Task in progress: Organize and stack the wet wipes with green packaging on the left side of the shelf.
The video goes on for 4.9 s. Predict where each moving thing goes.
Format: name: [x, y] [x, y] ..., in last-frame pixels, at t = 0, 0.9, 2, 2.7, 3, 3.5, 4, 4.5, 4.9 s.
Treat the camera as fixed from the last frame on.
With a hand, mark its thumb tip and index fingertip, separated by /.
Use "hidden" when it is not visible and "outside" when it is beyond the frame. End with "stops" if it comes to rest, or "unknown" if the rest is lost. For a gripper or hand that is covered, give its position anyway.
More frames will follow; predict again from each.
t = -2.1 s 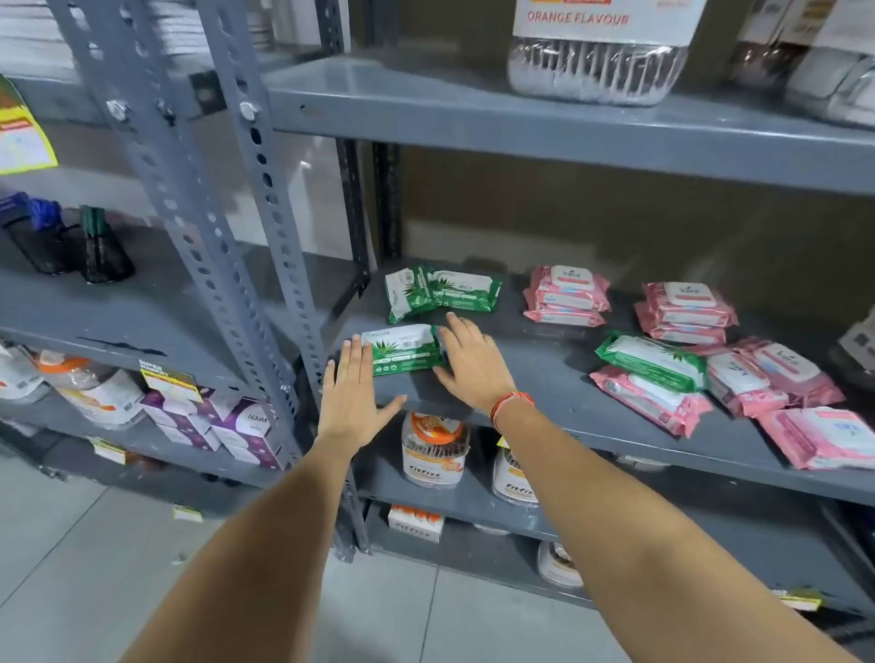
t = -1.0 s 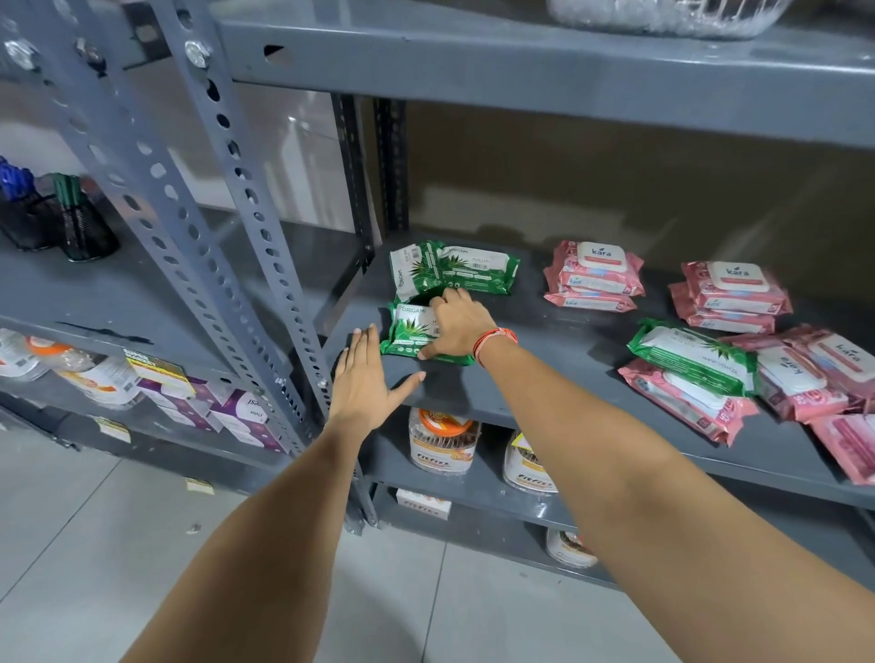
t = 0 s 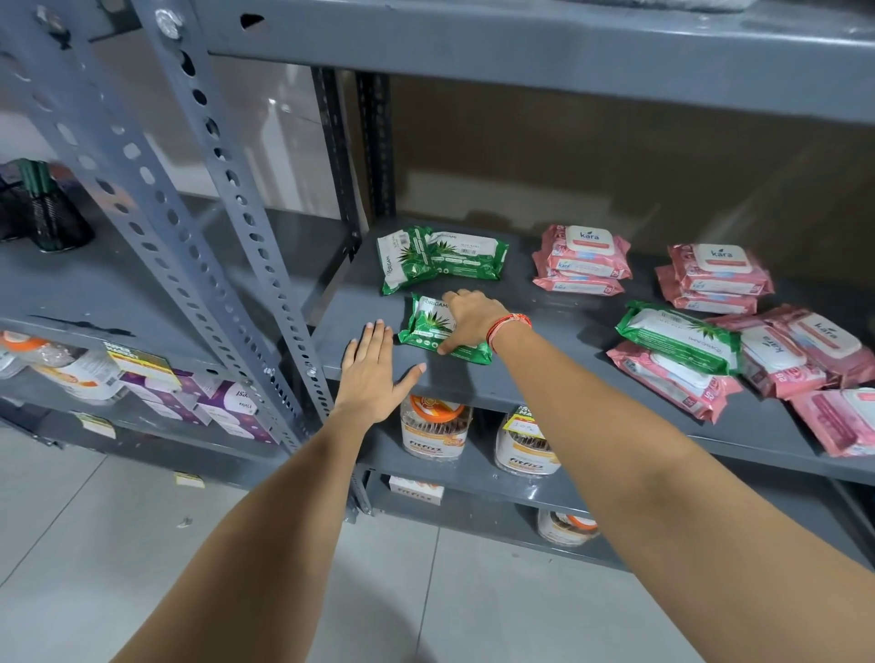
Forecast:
green wet wipes pack: [681, 338] [704, 337] [511, 305] [456, 312] stops
right hand: [436, 353]/[446, 299] [601, 326]/[634, 292] [484, 322]/[529, 290] [449, 301]/[471, 268] [470, 329]/[440, 286] [426, 288]/[484, 277] [431, 295]/[480, 256] [457, 329]/[454, 283] [450, 333]/[447, 274]

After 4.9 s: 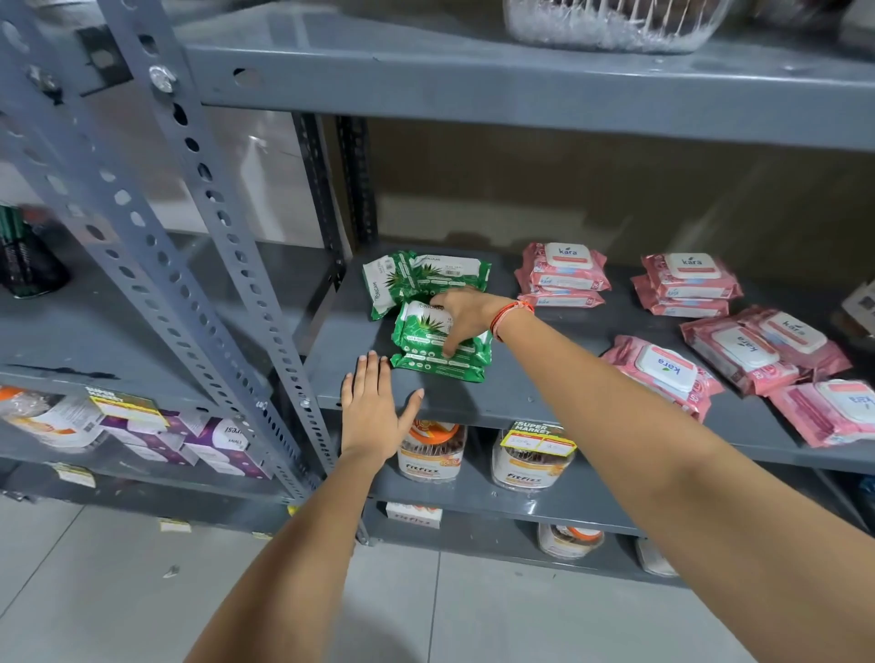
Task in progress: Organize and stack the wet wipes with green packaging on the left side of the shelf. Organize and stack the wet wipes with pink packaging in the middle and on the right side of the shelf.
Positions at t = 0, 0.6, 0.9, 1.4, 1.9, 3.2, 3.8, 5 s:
pink wet wipes pack: [663, 376] [663, 376] [663, 376] [664, 378] [600, 362] [581, 366] [570, 364] [578, 365]
left hand: [416, 389]/[380, 358] [418, 412]/[380, 372] [495, 434]/[479, 390] [534, 432]/[514, 379] [529, 441]/[506, 380] [530, 432]/[505, 379] stops
right hand: [441, 353]/[434, 296] [450, 360]/[453, 293] [520, 356]/[526, 300] [641, 388]/[663, 337] [584, 379]/[591, 339] [558, 381]/[564, 331] [574, 388]/[559, 333] [583, 389]/[564, 334]

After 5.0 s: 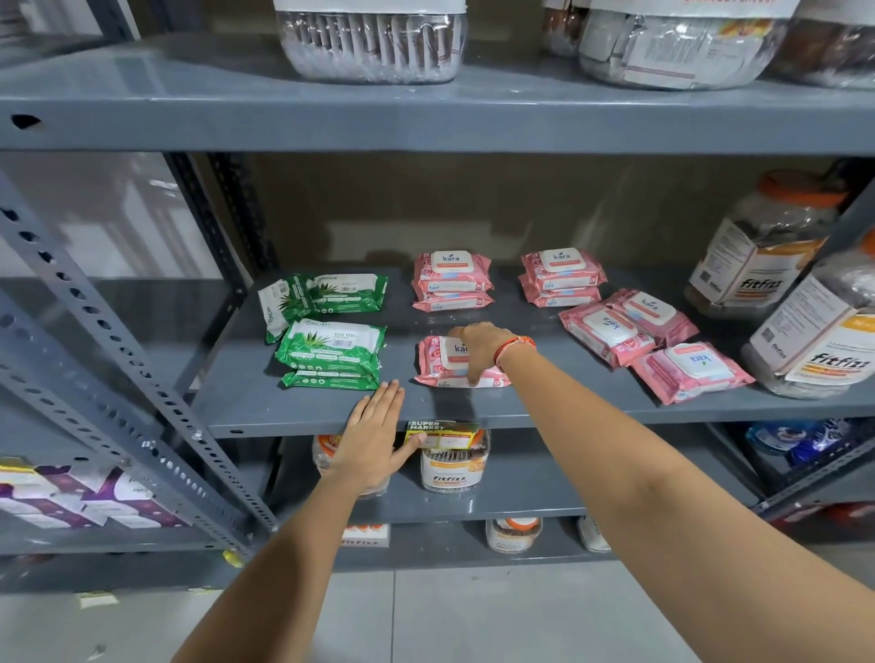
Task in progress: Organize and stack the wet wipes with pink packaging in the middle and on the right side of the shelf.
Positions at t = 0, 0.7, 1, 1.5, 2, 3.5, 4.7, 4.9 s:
pink wet wipes pack: [606, 334] [606, 334] [600, 329] [585, 343] [544, 319] [463, 341] stops
left hand: [423, 432]/[400, 384] [500, 421]/[497, 387] [532, 421]/[534, 392] [524, 413]/[534, 389] [469, 414]/[472, 401] [414, 429]/[413, 398] stops
right hand: [470, 382]/[452, 334] [533, 346]/[543, 307] [592, 348]/[616, 321] [576, 359]/[611, 318] [529, 335]/[561, 315] [440, 304]/[476, 295] [452, 365]/[448, 315] [451, 356]/[455, 304]

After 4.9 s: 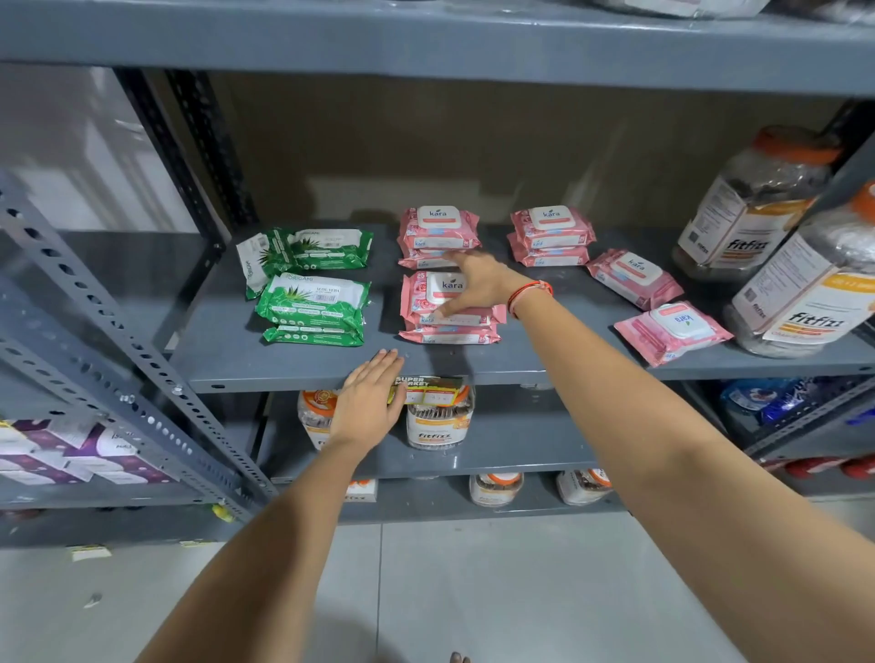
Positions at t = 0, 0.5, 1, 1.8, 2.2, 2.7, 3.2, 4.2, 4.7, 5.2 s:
pink wet wipes pack: [673, 331] [668, 335] [656, 332] [574, 316] [569, 326] [567, 325] [559, 322] [575, 325] stops
pink wet wipes pack: [634, 278] [634, 278] [634, 278] [634, 278] [634, 278] [634, 278] [634, 278] [634, 278] [623, 263] [628, 272]
left hand: [401, 381]/[398, 355] [443, 377]/[446, 355] [510, 375]/[512, 350] [508, 372]/[511, 351] [508, 374]/[511, 354] [507, 373]/[512, 351] [505, 375]/[511, 353] [521, 375]/[525, 349] [523, 376]/[526, 349] [516, 386]/[521, 359]
right hand: [436, 311]/[441, 259] [608, 306]/[644, 294] [628, 343]/[688, 302] [547, 317]/[610, 301] [538, 303]/[601, 296] [542, 316]/[581, 280] [568, 337]/[564, 294] [592, 340]/[559, 296] [600, 278]/[621, 267] [607, 283]/[649, 267]

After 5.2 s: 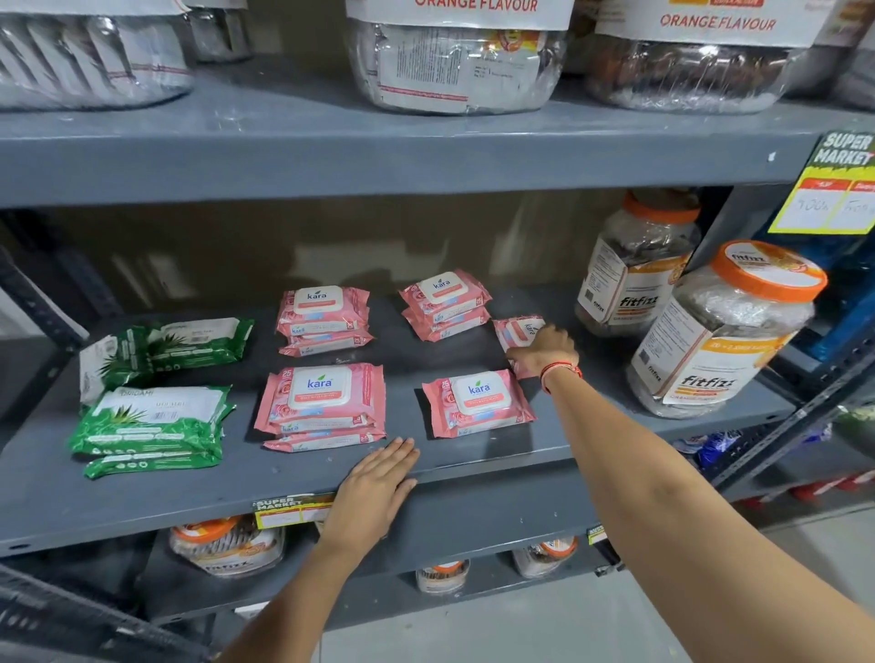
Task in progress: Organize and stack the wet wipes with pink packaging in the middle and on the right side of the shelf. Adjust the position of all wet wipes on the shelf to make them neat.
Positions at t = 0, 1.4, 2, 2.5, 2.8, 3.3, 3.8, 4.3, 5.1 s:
pink wet wipes pack: [477, 402] [477, 402] [477, 402] [486, 414] [493, 410] stops
pink wet wipes pack: [525, 340] [473, 387] [472, 383] [483, 378] [490, 374] stops
left hand: [412, 487]/[415, 454] [415, 476]/[416, 439] [467, 416]/[442, 378] [466, 422]/[443, 374] [473, 416]/[454, 370] [444, 339]/[432, 315] [441, 324]/[428, 299] [445, 330]/[422, 291] [305, 433]/[277, 391]
right hand: [506, 354]/[549, 330] [495, 412]/[458, 361] [477, 400]/[497, 348] [505, 418]/[520, 357] [512, 415]/[528, 357] [526, 323]/[524, 288] [477, 315]/[479, 284] [480, 326]/[483, 292] [338, 436]/[362, 367]

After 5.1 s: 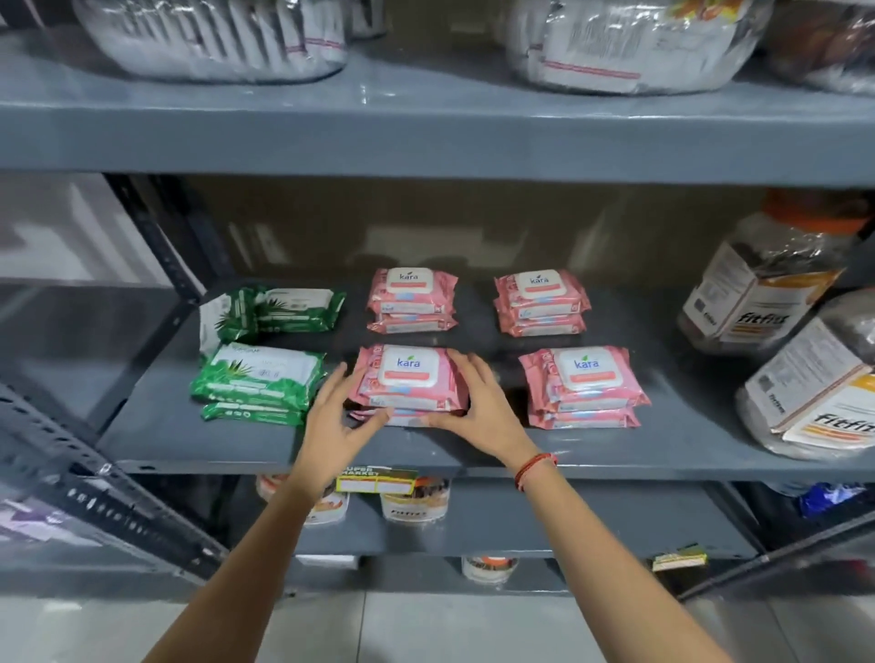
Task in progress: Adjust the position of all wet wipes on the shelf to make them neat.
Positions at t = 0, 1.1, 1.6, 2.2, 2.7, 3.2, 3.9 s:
green wet wipes pack: [227, 319] [227, 319] [227, 319] [227, 319] [227, 319] [224, 325] [208, 306]
pink wet wipes pack: [405, 414] [407, 414] [407, 414] [403, 413] [357, 412] stops
pink wet wipes pack: [407, 377] [411, 376] [411, 376] [407, 376] [370, 392] stops
left hand: [391, 410]/[368, 365] [243, 415]/[199, 371] [232, 410]/[184, 369] [378, 398]/[373, 367] [243, 396]/[198, 358] [246, 439]/[200, 412] [243, 434]/[206, 415]
right hand: [421, 417]/[449, 352] [276, 417]/[281, 357] [279, 413]/[280, 357] [420, 404]/[425, 366] [286, 327]/[297, 302] [217, 338]/[198, 293] [197, 329]/[205, 287]

